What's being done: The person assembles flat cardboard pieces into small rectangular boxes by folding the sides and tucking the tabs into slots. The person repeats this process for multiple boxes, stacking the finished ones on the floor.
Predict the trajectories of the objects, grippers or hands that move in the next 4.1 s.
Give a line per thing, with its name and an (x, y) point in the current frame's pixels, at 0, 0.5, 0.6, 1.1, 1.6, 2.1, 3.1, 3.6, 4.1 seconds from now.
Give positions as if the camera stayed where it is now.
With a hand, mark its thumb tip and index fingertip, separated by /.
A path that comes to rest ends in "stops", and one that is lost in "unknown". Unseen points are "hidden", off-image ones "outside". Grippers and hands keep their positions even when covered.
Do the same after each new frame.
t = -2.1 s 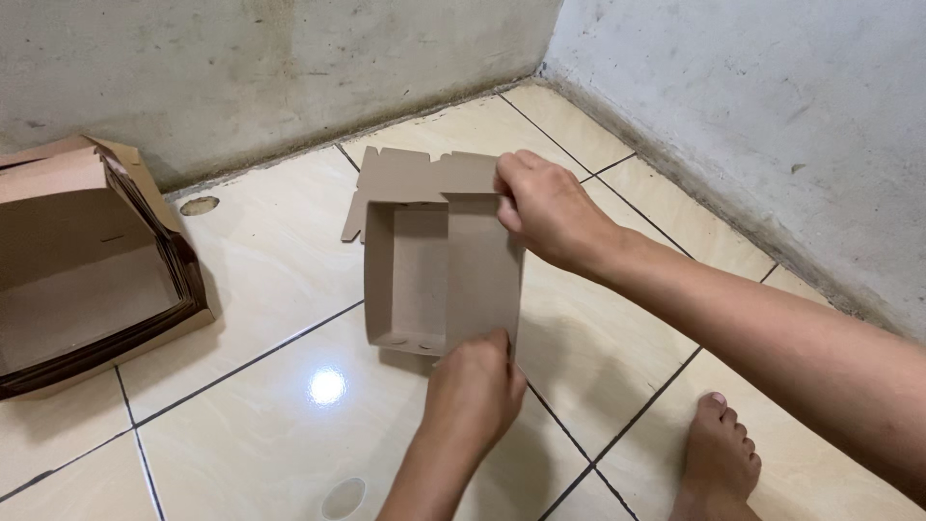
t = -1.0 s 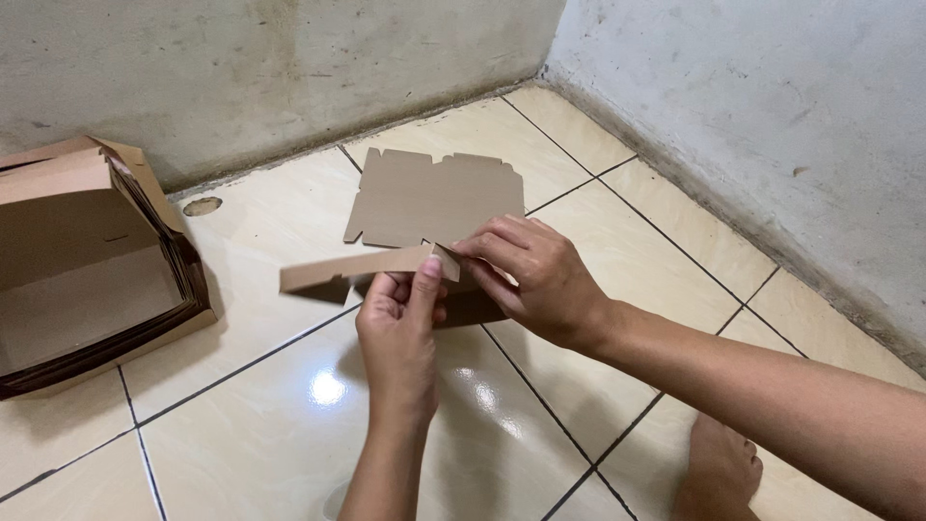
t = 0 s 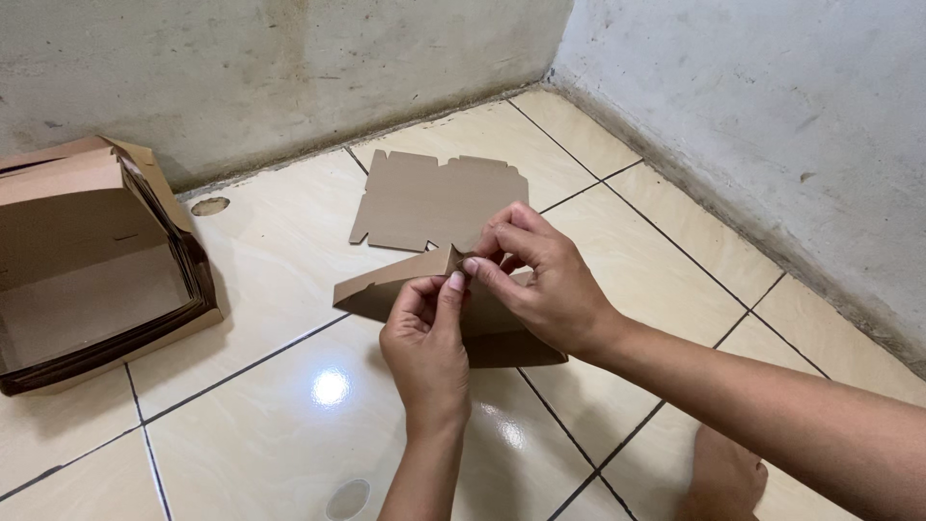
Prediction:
brown cardboard box with lid: (463, 307) (462, 305) (465, 305) (458, 308) (459, 314) (471, 308) (460, 307) (442, 308) (440, 298)
left hand: (453, 278)/(463, 283) (453, 281)/(464, 286) (453, 281)/(462, 287) (442, 275)/(454, 274) (447, 275)/(463, 279) (468, 255)/(483, 250) (394, 307)/(403, 297) (381, 309)/(383, 297) (334, 311)/(343, 300)
right hand: (472, 269)/(471, 265) (467, 271)/(473, 274) (467, 274)/(469, 276) (462, 266)/(460, 264) (469, 285)/(472, 265) (494, 240)/(512, 233) (524, 187)/(527, 210) (504, 219)/(535, 206) (471, 195)/(482, 214)

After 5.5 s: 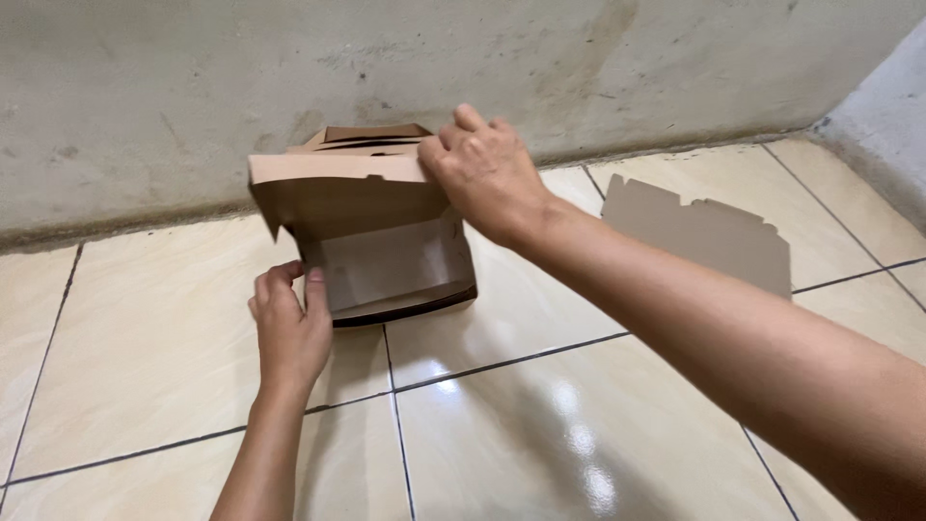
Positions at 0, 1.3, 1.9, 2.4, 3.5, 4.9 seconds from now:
brown cardboard box with lid: (376, 234) (410, 234) (411, 237) (410, 240) (397, 238) (397, 238)
flat die-cut cardboard blank: (697, 240) (697, 240) (697, 240) (697, 240) (672, 241) (606, 373)
left hand: (318, 273)/(301, 267) (337, 291)/(328, 255) (349, 285)/(333, 257) (363, 287)/(319, 264) (418, 322)/(362, 275) (534, 370)/(524, 373)
right hand: (445, 165)/(443, 158) (474, 163)/(453, 158) (459, 174)/(454, 167) (428, 217)/(426, 110) (670, 291)/(679, 287) (664, 490)/(646, 435)

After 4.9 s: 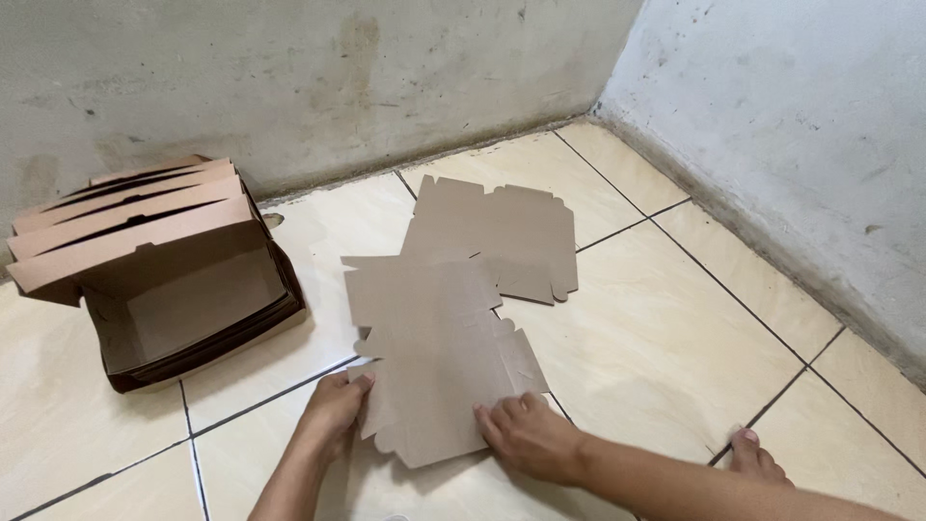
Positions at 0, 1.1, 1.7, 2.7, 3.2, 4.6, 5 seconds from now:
flat die-cut cardboard blank: (438, 359) (427, 337) (434, 327) (436, 329) (452, 388) (448, 402) (452, 419)
left hand: (370, 374)/(370, 378) (426, 398)/(412, 399) (470, 436)/(457, 388) (427, 429)/(404, 391) (408, 385)/(401, 386) (417, 336)/(421, 323) (418, 362)/(425, 326)
right hand: (496, 450)/(479, 406) (464, 399)/(479, 365) (467, 391)/(489, 355) (493, 406)/(526, 342) (482, 335)/(482, 317) (463, 333)/(458, 322) (457, 350)/(447, 337)

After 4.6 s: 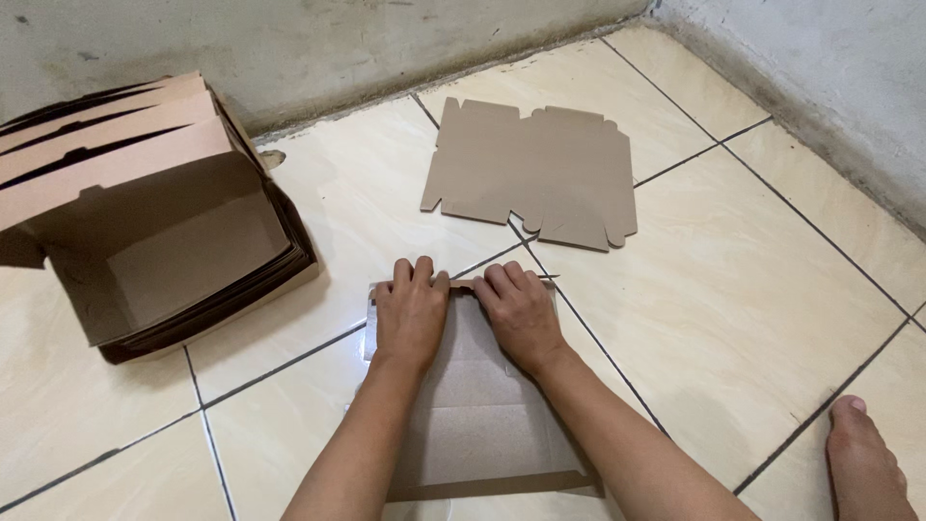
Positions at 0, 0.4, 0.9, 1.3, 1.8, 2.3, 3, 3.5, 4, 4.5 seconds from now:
flat die-cut cardboard blank: (470, 388) (475, 405) (464, 409) (481, 405) (471, 322) (468, 328) (467, 324) (451, 329) stops
left hand: (433, 302)/(437, 287) (435, 331)/(442, 288) (446, 331)/(400, 293) (461, 341)/(424, 285) (487, 379)/(460, 326) (493, 344)/(459, 293) (452, 377)/(439, 370) (468, 313)/(458, 269) (456, 303)/(451, 264) (472, 312)/(406, 249)
right hand: (488, 299)/(481, 287) (480, 320)/(468, 304) (505, 328)/(496, 293) (492, 314)/(514, 261) (489, 220)/(476, 208) (486, 276)/(471, 260) (501, 344)/(470, 308) (494, 314)/(481, 300) (466, 308)/(458, 266) (521, 304)/(521, 265)

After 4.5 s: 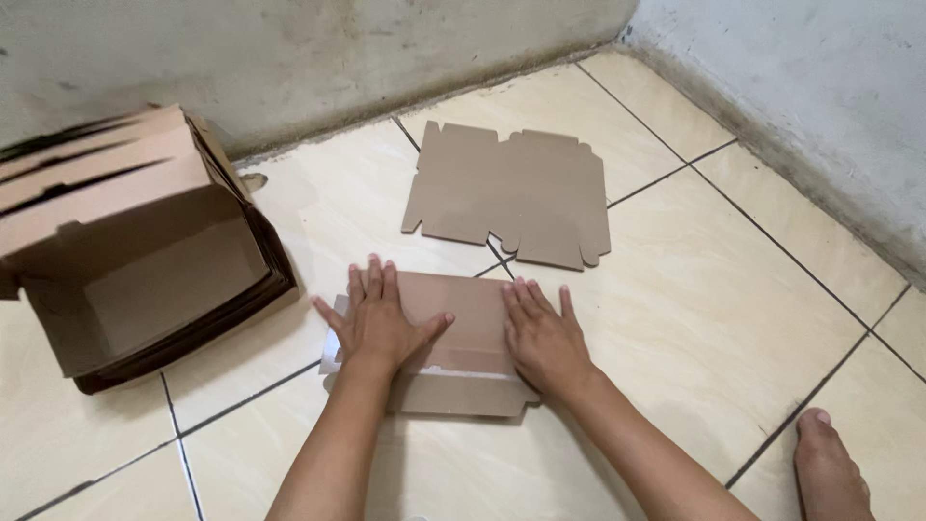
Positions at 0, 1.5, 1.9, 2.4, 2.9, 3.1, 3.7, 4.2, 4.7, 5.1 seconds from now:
flat die-cut cardboard blank: (438, 342) (410, 354) (400, 375) (404, 388) (402, 401) (400, 406) (400, 408) (407, 392) (433, 287) (527, 318)
left hand: (453, 329)/(387, 267) (470, 397)/(445, 359) (430, 495)/(418, 482) (425, 366)/(418, 317) (427, 369)/(415, 319) (426, 374)/(381, 315) (417, 382)/(348, 309) (324, 336)/(255, 328) (346, 270)/(274, 268) (366, 302)/(346, 285)
right hand: (501, 320)/(500, 282) (456, 409)/(449, 405) (448, 436)/(432, 421) (442, 469)/(422, 418) (437, 361)/(426, 326) (468, 363)/(451, 333) (502, 390)/(488, 349) (428, 510)/(417, 408) (518, 253)/(495, 220) (663, 251)/(643, 247)

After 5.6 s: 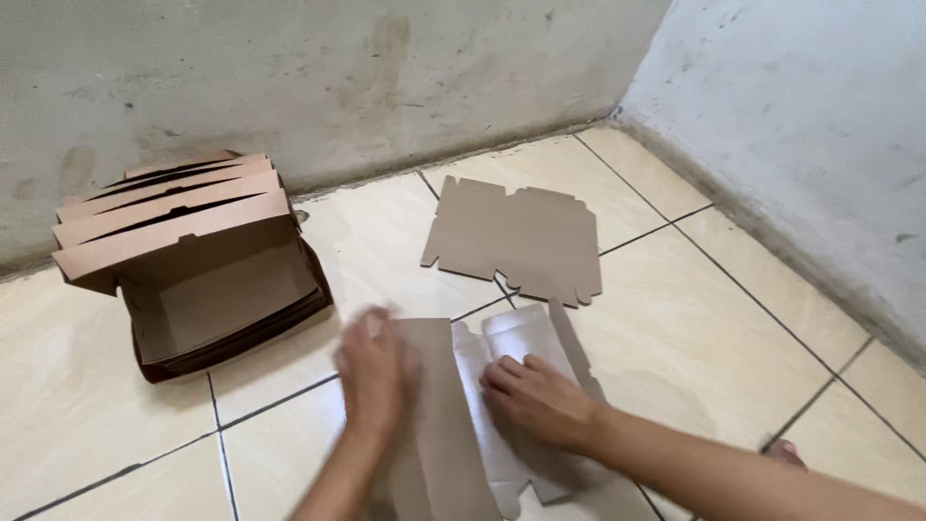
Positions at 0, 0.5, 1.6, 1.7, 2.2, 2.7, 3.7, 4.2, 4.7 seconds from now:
flat die-cut cardboard blank: (470, 412) (509, 393) (510, 384) (510, 383) (510, 381) (513, 383) (513, 396) stops
left hand: (410, 350)/(387, 322) (460, 395)/(436, 353) (461, 402)/(413, 335) (460, 403)/(413, 340) (462, 401)/(407, 333) (468, 403)/(417, 336) (466, 411)/(430, 333) (470, 410)/(412, 317) (474, 408)/(416, 314)
right hand: (507, 404)/(488, 383) (440, 320)/(426, 306) (422, 350)/(409, 339) (421, 354)/(409, 343) (433, 343)/(419, 333) (449, 332)/(447, 301) (477, 352)/(460, 326) (478, 325)/(477, 320) (484, 331)/(483, 328)

